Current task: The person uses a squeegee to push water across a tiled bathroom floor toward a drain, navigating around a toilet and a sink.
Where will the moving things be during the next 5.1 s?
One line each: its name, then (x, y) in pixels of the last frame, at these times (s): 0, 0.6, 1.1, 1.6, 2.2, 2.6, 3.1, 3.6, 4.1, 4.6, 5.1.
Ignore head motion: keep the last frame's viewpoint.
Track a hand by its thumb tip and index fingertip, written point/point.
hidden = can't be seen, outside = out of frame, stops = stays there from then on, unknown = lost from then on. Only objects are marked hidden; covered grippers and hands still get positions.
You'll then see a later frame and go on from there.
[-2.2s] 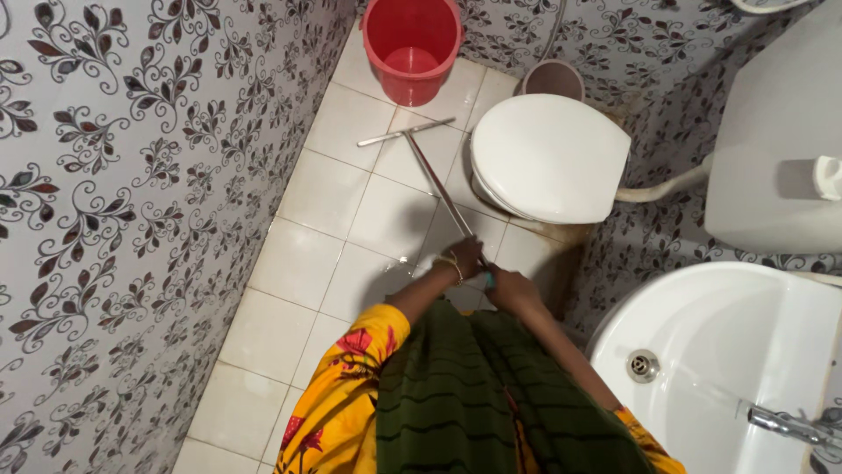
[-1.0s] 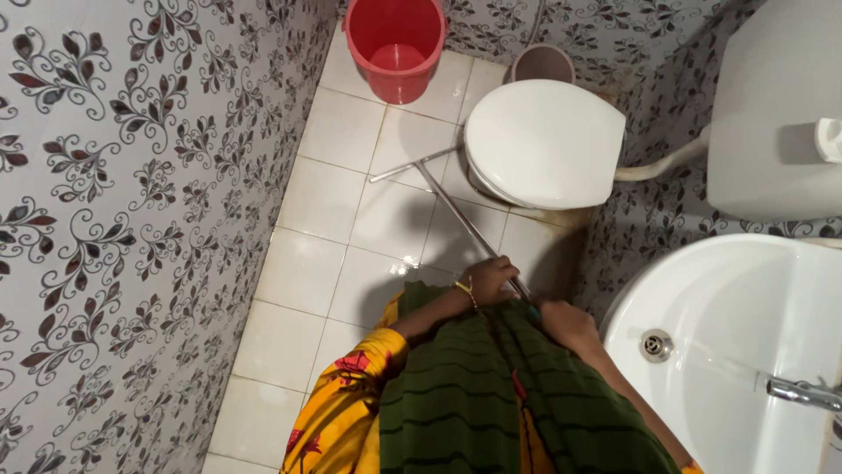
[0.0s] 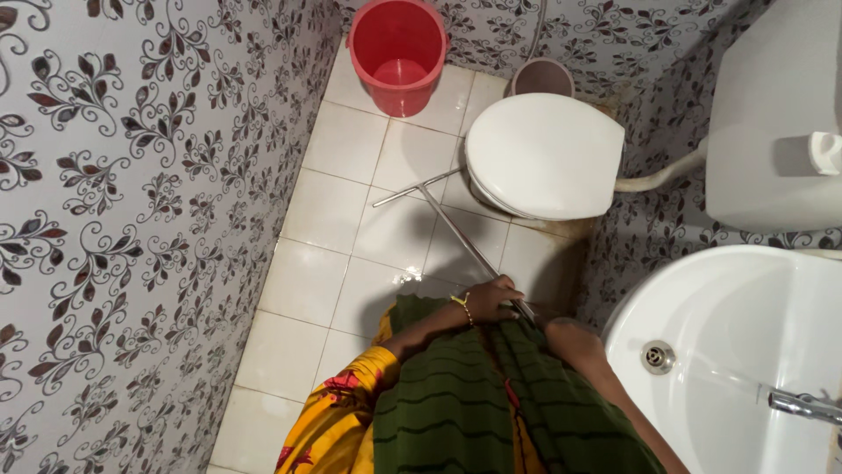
metal floor squeegee with teal grip: (463, 240) (434, 195) (451, 213) (452, 227) (450, 246) (474, 306) (501, 303) (540, 350) (556, 332) (575, 395) (528, 345)
left hand: (514, 319)/(521, 299) (488, 268)/(477, 240) (503, 284)/(497, 260) (498, 312)/(500, 285) (475, 325)/(484, 299) (517, 399)/(518, 378) (528, 391)/(526, 375) (575, 443)/(578, 425) (579, 406)/(587, 393) outside/(618, 472) (560, 430)/(571, 411)
right hand: (544, 335)/(545, 328) (492, 285)/(486, 266) (515, 306)/(514, 290) (511, 341)/(520, 324) (492, 356)/(496, 330) (533, 445)/(538, 409) (537, 435)/(543, 411) outside/(602, 461) (604, 459)/(607, 433) outside outside/(595, 451)

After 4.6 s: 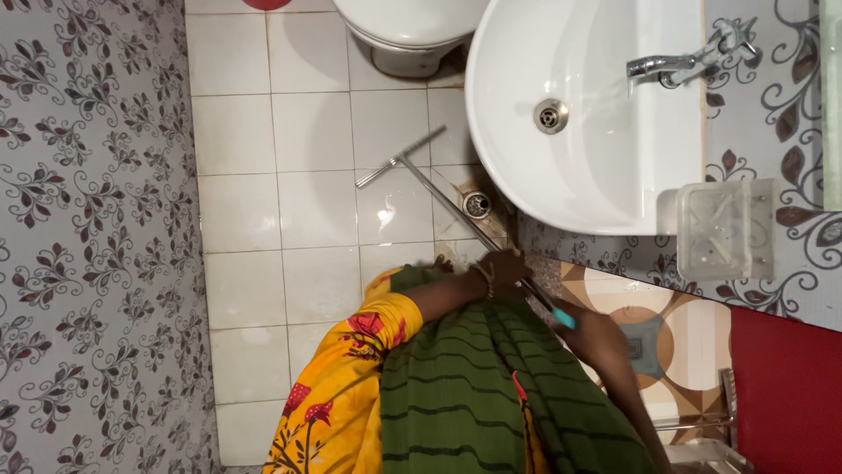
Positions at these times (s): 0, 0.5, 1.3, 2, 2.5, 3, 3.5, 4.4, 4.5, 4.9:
metal floor squeegee with teal grip: (466, 221) (411, 188) (445, 279) (485, 304) (493, 322) (517, 362) (587, 374) (571, 312) (580, 313) (571, 330)
left hand: (525, 298)/(523, 279) (466, 260)/(473, 240) (506, 349)/(514, 333) (559, 366)/(556, 349) (566, 363)/(563, 334) (606, 406)/(597, 380) (659, 417)/(657, 395) (638, 356)/(638, 348) (650, 364)/(650, 351) (613, 345)/(618, 331)
right hand: (555, 328)/(555, 299) (490, 292)/(488, 262) (535, 396)/(539, 369) (601, 399)/(587, 373) (613, 395)/(601, 363) (661, 448)/(644, 415) (724, 467)/(714, 437) (706, 400)/(695, 375) (716, 407)/(702, 379) (671, 397)/(661, 375)

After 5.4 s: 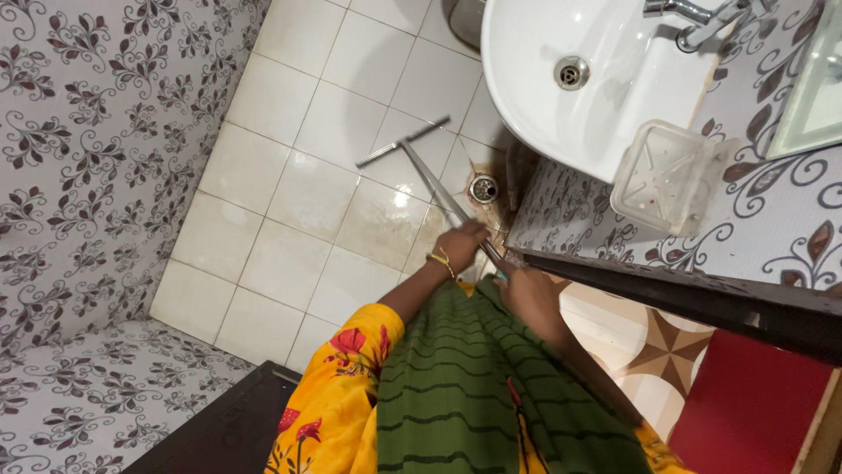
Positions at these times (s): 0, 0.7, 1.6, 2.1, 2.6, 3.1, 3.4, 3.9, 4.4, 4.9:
metal floor squeegee with teal grip: (441, 194) (462, 218) (444, 227) (368, 152) (371, 171) (292, 79) (354, 123) (403, 161) (404, 186) (401, 185)
left hand: (477, 249)/(487, 236) (531, 308)/(543, 295) (517, 308)/(518, 287) (430, 236)/(434, 217) (439, 240)/(453, 224) (360, 167)/(368, 147) (426, 219)/(429, 213) (457, 253)/(468, 240) (451, 278)/(465, 262) (448, 271)/(460, 256)
right hand: (498, 284)/(499, 264) (535, 312)/(543, 291) (524, 317)/(517, 282) (427, 247)/(427, 221) (449, 253)/(449, 227) (357, 170)/(359, 149) (422, 219)/(420, 192) (453, 256)/(470, 242) (464, 299)/(471, 272) (452, 282)/(460, 266)

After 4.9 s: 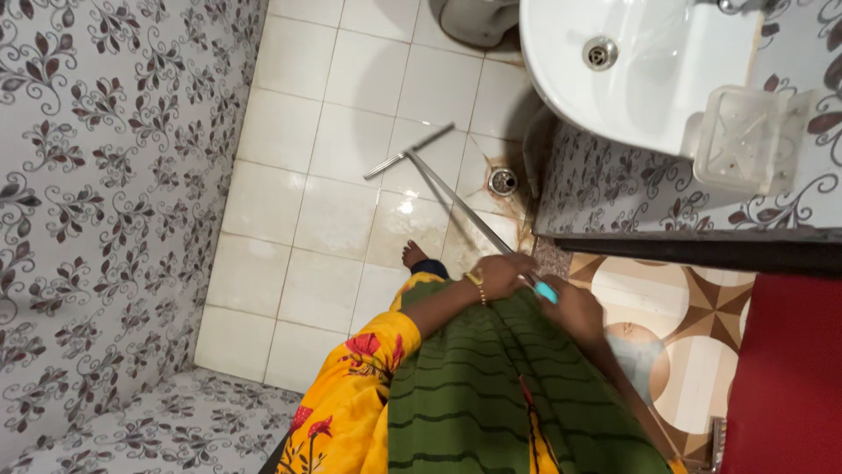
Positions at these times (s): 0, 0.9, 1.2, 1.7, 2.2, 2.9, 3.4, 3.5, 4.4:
metal floor squeegee with teal grip: (464, 208) (443, 142) (415, 83) (449, 161) (418, 104) (425, 185) (401, 158) (399, 193) (379, 118)
left hand: (526, 284)/(534, 267) (495, 231)/(504, 218) (455, 178)/(461, 159) (498, 245)/(505, 233) (448, 198)/(454, 182) (440, 270)/(446, 258) (401, 249)/(410, 237) (406, 281)/(411, 264) (375, 226)/(388, 211)
right hand: (541, 297)/(542, 279) (496, 244)/(507, 222) (454, 190)/(464, 173) (510, 265)/(518, 245) (452, 223)/(459, 195) (437, 298)/(441, 262) (395, 272)/(409, 249) (403, 309)/(415, 288) (363, 244)/(380, 224)

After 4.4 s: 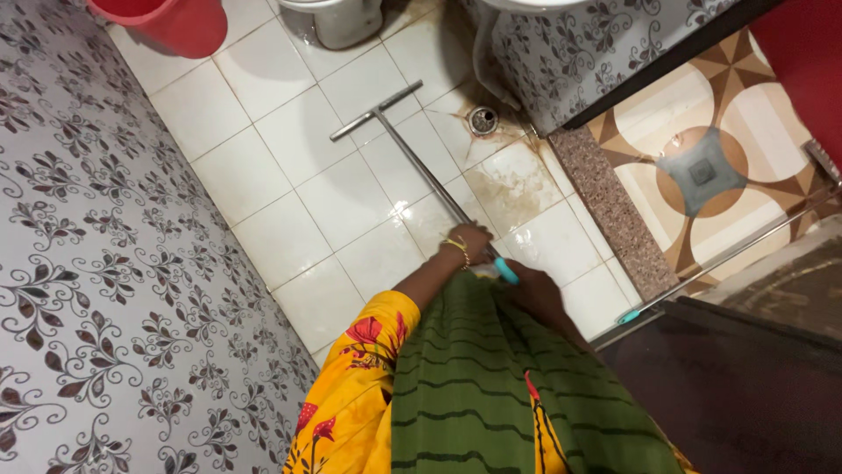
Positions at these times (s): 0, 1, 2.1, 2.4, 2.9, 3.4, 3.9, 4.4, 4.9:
metal floor squeegee with teal grip: (428, 175) (447, 186) (482, 219) (490, 250) (380, 157) (440, 224) (367, 145) (449, 174) (366, 128)
left hand: (490, 263)/(488, 241) (510, 270)/(513, 243) (538, 300)/(549, 277) (545, 317)/(557, 314) (422, 246)/(431, 227) (506, 304)/(504, 292) (424, 231)/(428, 202) (513, 210)/(510, 193) (459, 169)/(443, 146)
right hand: (510, 288)/(507, 260) (521, 287)/(515, 265) (562, 321)/(557, 291) (583, 355)/(575, 324) (436, 277)/(438, 246) (522, 329)/(522, 297) (439, 238)/(441, 216) (562, 227)/(552, 204) (473, 178)/(456, 158)

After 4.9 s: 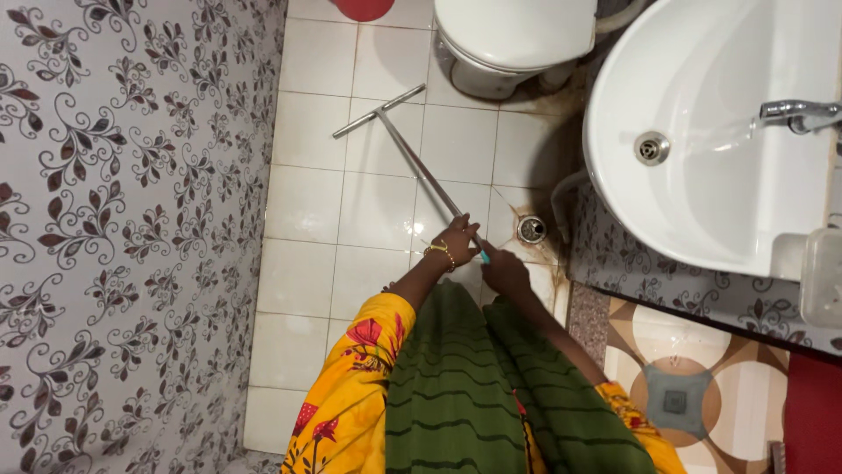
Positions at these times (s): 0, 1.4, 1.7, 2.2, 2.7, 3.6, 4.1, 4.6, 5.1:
metal floor squeegee with teal grip: (422, 170) (419, 140) (428, 144) (371, 51) (422, 74) (412, 57) (377, 53) (397, 67) (377, 66)
left hand: (478, 251)/(477, 224) (488, 224)/(493, 189) (487, 217)/(500, 186) (439, 123)/(436, 93) (490, 119)/(500, 92) (490, 86)/(483, 69) (463, 105)/(449, 92) (479, 95)/(467, 81) (478, 100)/(470, 87)
right hand: (485, 270)/(481, 243) (504, 234)/(494, 200) (505, 216)/(505, 196) (445, 122)/(429, 100) (509, 106)/(489, 97) (513, 87)/(501, 73) (469, 109)/(449, 96) (497, 87)/(484, 74) (481, 95)/(473, 80)

